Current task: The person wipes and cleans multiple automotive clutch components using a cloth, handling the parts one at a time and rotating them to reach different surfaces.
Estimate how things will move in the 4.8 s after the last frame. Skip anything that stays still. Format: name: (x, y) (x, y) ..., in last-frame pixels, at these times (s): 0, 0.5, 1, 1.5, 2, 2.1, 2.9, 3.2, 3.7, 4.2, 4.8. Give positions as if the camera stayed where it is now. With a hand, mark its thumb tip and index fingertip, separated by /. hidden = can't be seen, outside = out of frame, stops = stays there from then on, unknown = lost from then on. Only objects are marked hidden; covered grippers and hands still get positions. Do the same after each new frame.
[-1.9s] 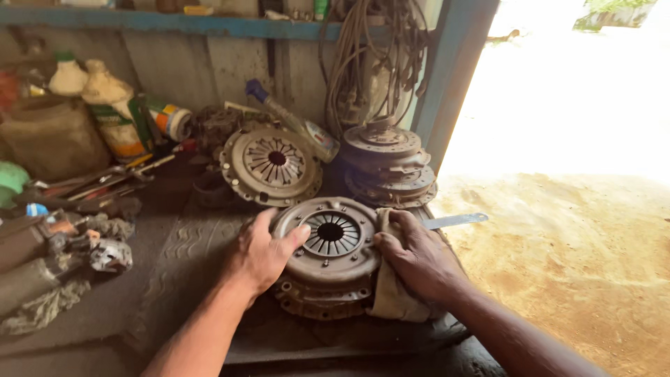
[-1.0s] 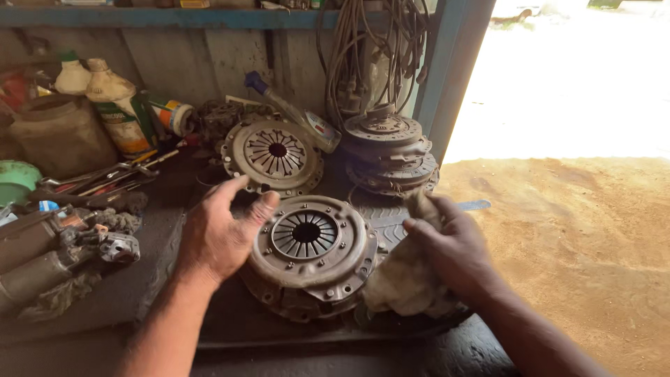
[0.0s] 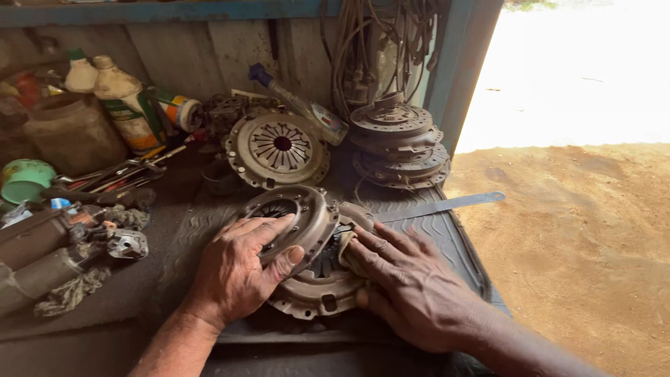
clutch pressure plate with riveted ring: (283, 223) (284, 228) (244, 208) (209, 200) (218, 198) (207, 201) (229, 188) (232, 188) (214, 195) (220, 194) (222, 194)
dirty beige cloth: (352, 253) (353, 286) (408, 211) (300, 259) (246, 163) (231, 181) (256, 212) (241, 233) (244, 176) (300, 200) (348, 202)
left hand: (304, 252)/(289, 218) (300, 245)/(288, 218) (201, 193)/(218, 177) (146, 194)/(189, 177) (162, 188)/(214, 182) (148, 184)/(194, 182) (184, 178)/(218, 171) (174, 184)/(219, 177) (155, 180)/(203, 167) (153, 179)/(194, 167) (156, 178)/(194, 164)
right hand: (372, 283)/(363, 236) (359, 284)/(356, 265) (429, 147)/(406, 151) (306, 259)/(293, 245) (266, 189)/(255, 161) (257, 209)/(216, 176) (238, 173)/(217, 162) (239, 251)/(231, 230) (234, 184)/(233, 157) (302, 207)/(276, 210) (368, 213)/(341, 207)

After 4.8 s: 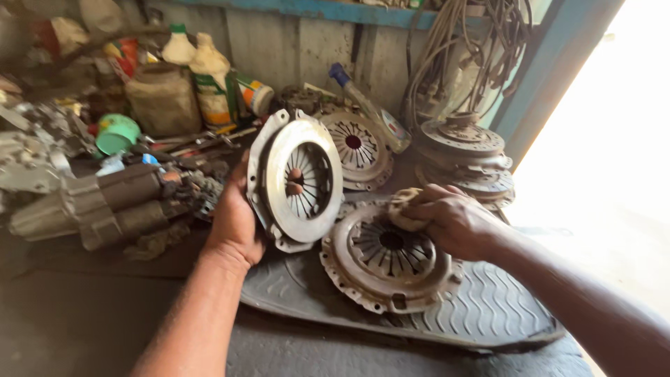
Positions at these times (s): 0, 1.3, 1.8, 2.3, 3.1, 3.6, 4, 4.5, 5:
clutch pressure plate with riveted ring: (296, 180) (381, 237) (388, 239) (390, 233) stops
dirty beige cloth: (406, 209) (464, 280) (464, 280) (464, 280) (476, 290) (469, 300) (469, 289) (474, 329) (469, 318)
left hand: (250, 156)/(281, 148) (333, 178)/(338, 180) (346, 178)/(348, 179) (321, 175)/(333, 174) (328, 210)/(329, 212) (328, 212)/(328, 213) (331, 202)/(322, 222) (328, 206)/(324, 222) (329, 202)/(314, 225)
right hand: (430, 224)/(403, 213) (445, 300)/(477, 221) (434, 293)/(444, 236) (460, 253)/(462, 219) (481, 266)/(484, 264) (461, 272)/(465, 265) (473, 258)/(471, 251) (474, 326)/(465, 313) (444, 252)/(443, 267)

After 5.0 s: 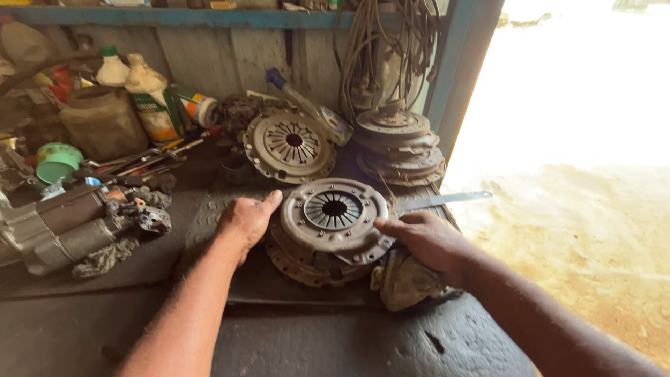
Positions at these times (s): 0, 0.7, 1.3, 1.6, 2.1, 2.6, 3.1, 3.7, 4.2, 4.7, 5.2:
clutch pressure plate with riveted ring: (334, 215) (330, 201) stops
dirty beige cloth: (408, 281) (422, 306) (411, 292) stops
left hand: (279, 195)/(268, 219) (270, 191)/(266, 200) (275, 190)/(268, 208) (275, 189)/(262, 214) (272, 192)/(257, 215) (277, 191)/(270, 209) (277, 192)/(264, 217) (274, 195)/(260, 220) (275, 194)/(273, 212) (278, 192)/(276, 205) (272, 198)/(269, 215)
right hand: (381, 225)/(385, 240) (402, 275)/(399, 271) (404, 202)/(398, 202) (388, 215)/(385, 197) (387, 215)/(384, 195) (393, 210)/(385, 195) (395, 224)/(382, 206) (388, 220)/(384, 205) (391, 218)/(386, 202) (392, 214)/(385, 192) (386, 212)/(380, 192)

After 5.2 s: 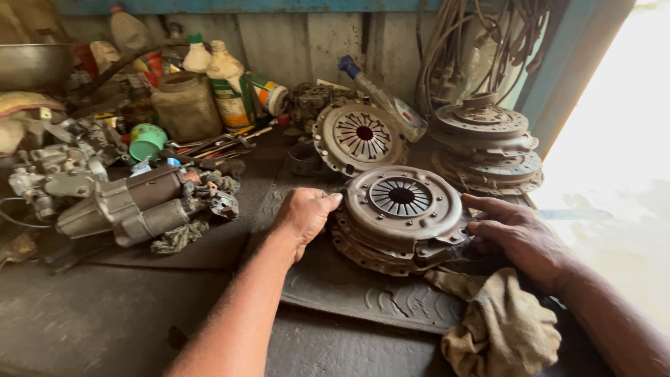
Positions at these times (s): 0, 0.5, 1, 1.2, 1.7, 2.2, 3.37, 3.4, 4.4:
clutch pressure plate with riveted ring: (401, 203) (401, 203) (401, 203) (401, 203) (401, 203) (401, 203) (403, 204) (406, 203) (398, 182)
clutch pressure plate with scalloped opening: (385, 262) (385, 262) (385, 262) (385, 262) (385, 262) (385, 262) (385, 262) (385, 262) (400, 154)
left hand: (338, 195)/(334, 213) (339, 201)/(328, 219) (338, 201)/(324, 219) (336, 203)/(323, 220) (336, 203)/(332, 219) (331, 197)/(332, 204) (361, 181)/(334, 200) (362, 182)/(335, 200) (359, 194)/(341, 149)
right hand: (470, 222)/(460, 199) (473, 222)/(461, 198) (469, 226)/(462, 199) (469, 226)/(460, 199) (474, 226)/(463, 197) (485, 234)/(470, 215) (458, 192)/(459, 219) (455, 194)/(458, 220) (453, 211)/(480, 160)

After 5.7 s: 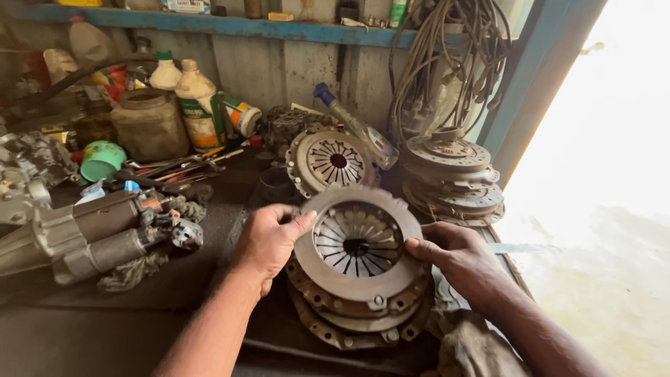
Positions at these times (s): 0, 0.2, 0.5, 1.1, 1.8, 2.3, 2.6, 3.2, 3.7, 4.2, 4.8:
clutch pressure plate with scalloped opening: (358, 249) (374, 180) (372, 218) (354, 259) (353, 260) (358, 264) (359, 264) (360, 260) (365, 265) (365, 272) (355, 259)
left hand: (316, 214)/(311, 226) (311, 187)/(303, 170) (320, 226)/(308, 203) (274, 219)/(274, 208) (280, 218)/(296, 223) (295, 226)/(303, 253) (286, 223)/(294, 229) (293, 236)/(295, 228) (279, 229)/(285, 239) (311, 208)/(329, 214) (312, 225)/(312, 226)
right hand: (409, 241)/(409, 237) (424, 214)/(441, 200) (420, 230)/(438, 213) (439, 234)/(429, 218) (426, 245)/(410, 231) (425, 236)/(409, 229) (427, 235)/(412, 229) (427, 247)/(412, 235) (424, 238)/(419, 220) (426, 243)/(412, 232) (407, 293)/(406, 252)

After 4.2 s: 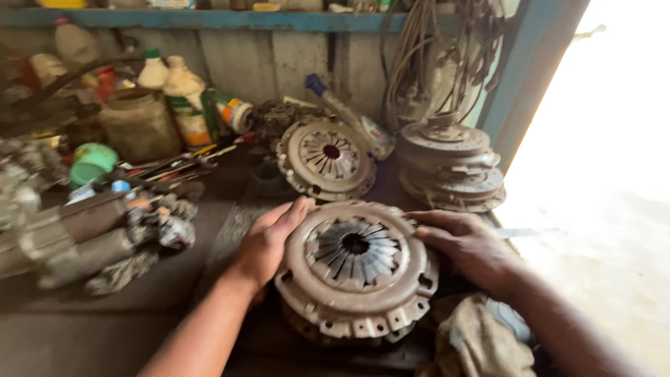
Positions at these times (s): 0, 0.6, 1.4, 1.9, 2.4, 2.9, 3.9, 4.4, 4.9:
clutch pressure plate with scalloped opening: (356, 262) (344, 249) (338, 227) (348, 226) (339, 220) (340, 234) (341, 230) (351, 219) (348, 224)
dirty beige cloth: (476, 340) (476, 340) (476, 340) (476, 340) (421, 169) (297, 221) (359, 263) (309, 270) (395, 159)
left hand: (297, 199)/(317, 204) (298, 216)/(300, 218) (276, 195)/(274, 211) (259, 193)/(264, 231) (275, 199)/(272, 197) (308, 265)/(305, 199) (304, 254)/(287, 203) (285, 225)/(295, 197) (291, 224)/(292, 203)
right hand: (416, 230)/(403, 219) (396, 281)/(396, 240) (406, 234)/(404, 213) (438, 279)/(449, 237) (463, 172)/(452, 153) (315, 210)/(316, 211) (389, 228)/(389, 236) (343, 297)/(319, 264) (439, 133)/(398, 136)

